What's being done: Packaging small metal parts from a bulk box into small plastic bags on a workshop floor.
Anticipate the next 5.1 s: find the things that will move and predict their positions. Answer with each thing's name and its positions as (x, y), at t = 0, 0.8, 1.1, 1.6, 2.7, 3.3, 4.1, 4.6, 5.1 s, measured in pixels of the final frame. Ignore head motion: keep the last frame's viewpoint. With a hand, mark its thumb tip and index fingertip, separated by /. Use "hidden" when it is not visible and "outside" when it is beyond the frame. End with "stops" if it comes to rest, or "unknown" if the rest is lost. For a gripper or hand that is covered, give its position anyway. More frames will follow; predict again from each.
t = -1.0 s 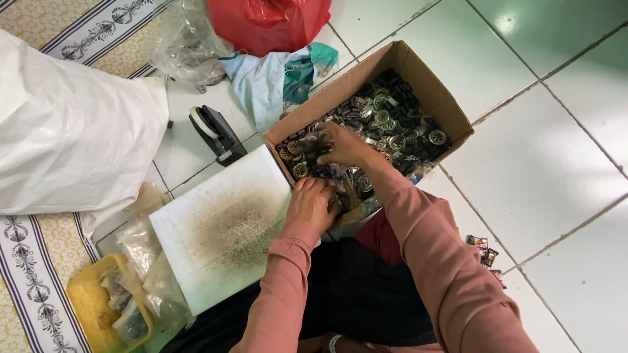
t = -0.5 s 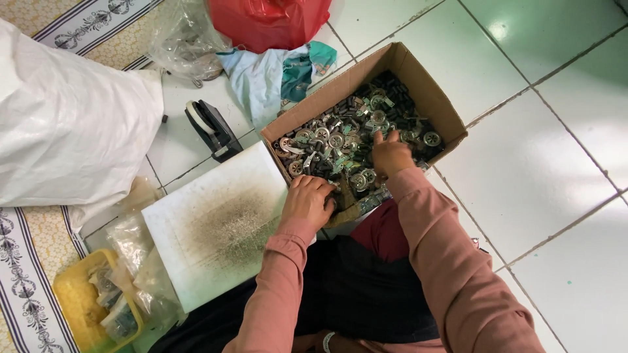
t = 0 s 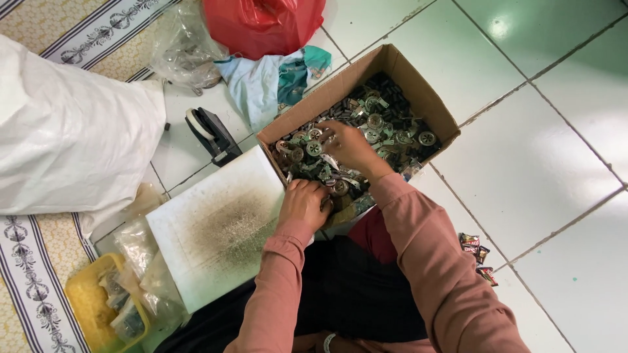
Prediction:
small shiny metal clip: hidden hidden hidden hidden hidden (333, 163) (324, 179) (327, 184) (327, 186)
left hand: (331, 200)/(326, 196) (330, 198)/(329, 192) (331, 198)/(329, 190) (329, 198)/(329, 190) (330, 197)/(329, 190) (331, 188)/(325, 169) (327, 185)/(320, 175) (328, 182)/(325, 182) (331, 185)/(326, 185)
right hand: (326, 150)/(315, 128) (371, 162)/(367, 157) (358, 151)/(356, 138) (375, 140)/(376, 132) (349, 168)/(348, 161) (336, 156)/(329, 154) (328, 185)/(320, 174) (350, 145)/(349, 141) (354, 170)/(355, 158)

